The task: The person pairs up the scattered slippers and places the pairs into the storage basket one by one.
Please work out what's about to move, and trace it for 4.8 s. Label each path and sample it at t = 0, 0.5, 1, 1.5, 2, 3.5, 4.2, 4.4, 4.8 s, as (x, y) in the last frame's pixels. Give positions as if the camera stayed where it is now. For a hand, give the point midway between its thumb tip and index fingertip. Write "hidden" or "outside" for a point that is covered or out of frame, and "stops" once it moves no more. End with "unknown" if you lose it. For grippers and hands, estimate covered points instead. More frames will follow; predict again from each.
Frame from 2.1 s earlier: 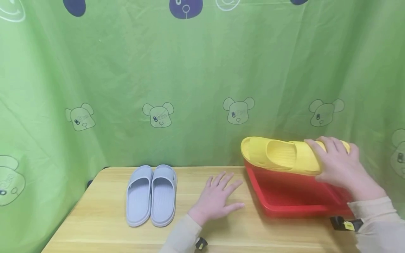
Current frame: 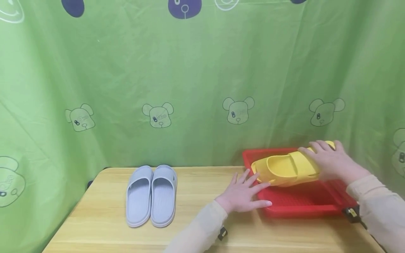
right hand: (316, 161) (310, 161) (310, 163) (305, 155) (304, 149) (302, 141) (306, 147) (308, 149) (309, 149)

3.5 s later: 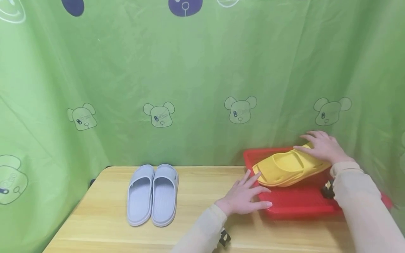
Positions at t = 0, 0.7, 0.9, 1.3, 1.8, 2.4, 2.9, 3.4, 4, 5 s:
nested pair of yellow slippers: (292, 167) (292, 169) (293, 171) (293, 172) stops
right hand: (306, 141) (310, 147) (312, 149) (313, 150) (312, 149) (312, 150) (308, 151) (311, 151) (319, 148) (321, 145)

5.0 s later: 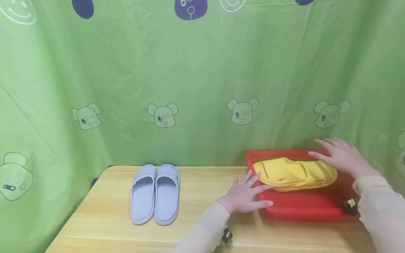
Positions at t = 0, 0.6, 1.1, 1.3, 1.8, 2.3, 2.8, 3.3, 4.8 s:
right hand: (321, 146) (318, 153) (312, 160) (309, 162) (295, 166) (276, 171) (264, 169) (251, 168) (204, 178)

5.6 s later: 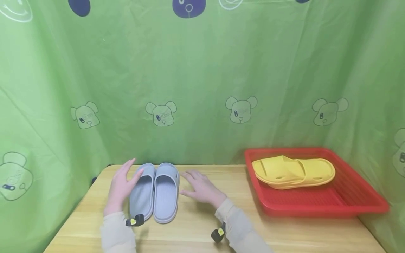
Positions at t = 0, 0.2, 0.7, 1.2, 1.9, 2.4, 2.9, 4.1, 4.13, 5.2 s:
light gray slipper: (142, 193) (142, 193) (142, 193) (142, 193) (142, 193) (142, 192) (143, 194) (146, 202) (146, 202) (144, 195)
light gray slipper: (166, 193) (166, 193) (166, 193) (166, 193) (166, 193) (164, 189) (167, 191) (174, 196) (175, 196) (179, 190)
left hand: (150, 163) (148, 164) (149, 165) (152, 166) (156, 168) (156, 167) (157, 169) (157, 177) (157, 177) (149, 172)
right hand: (191, 181) (187, 180) (180, 178) (178, 178) (177, 171) (176, 168) (178, 169) (182, 173) (182, 173) (188, 168)

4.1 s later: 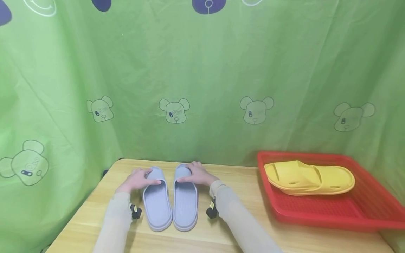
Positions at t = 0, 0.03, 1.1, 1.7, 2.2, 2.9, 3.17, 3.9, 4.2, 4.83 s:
light gray slipper: (156, 198) (156, 198) (154, 192) (153, 187) (153, 185) (153, 182) (153, 180) (153, 174) (151, 171) (152, 166)
light gray slipper: (185, 197) (186, 197) (190, 191) (192, 189) (195, 187) (199, 181) (202, 176) (206, 169) (209, 166) (213, 161)
left hand: (167, 174) (167, 174) (160, 169) (158, 166) (157, 165) (155, 164) (155, 163) (153, 162) (152, 160) (151, 159)
right hand: (192, 172) (192, 172) (199, 167) (202, 166) (207, 166) (214, 162) (218, 159) (225, 154) (228, 152) (234, 150)

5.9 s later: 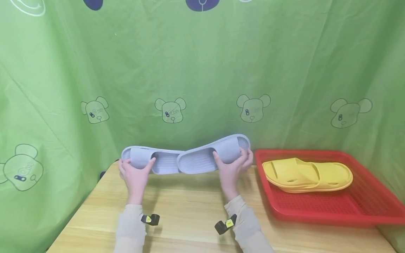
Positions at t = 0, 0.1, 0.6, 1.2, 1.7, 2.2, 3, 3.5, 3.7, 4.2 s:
light gray slipper: (154, 161) (156, 161) (163, 161) (166, 160) (165, 161) (160, 160) (148, 159) stops
light gray slipper: (213, 155) (213, 155) (212, 156) (208, 157) (205, 158) (195, 157) (183, 155) (183, 156) (183, 157) (185, 161)
left hand: (154, 159) (155, 159) (162, 159) (168, 161) (169, 162) (165, 162) (153, 161) stops
right hand: (236, 149) (236, 149) (233, 150) (229, 152) (225, 153) (216, 155) (210, 156) (210, 157) (209, 157) (206, 162)

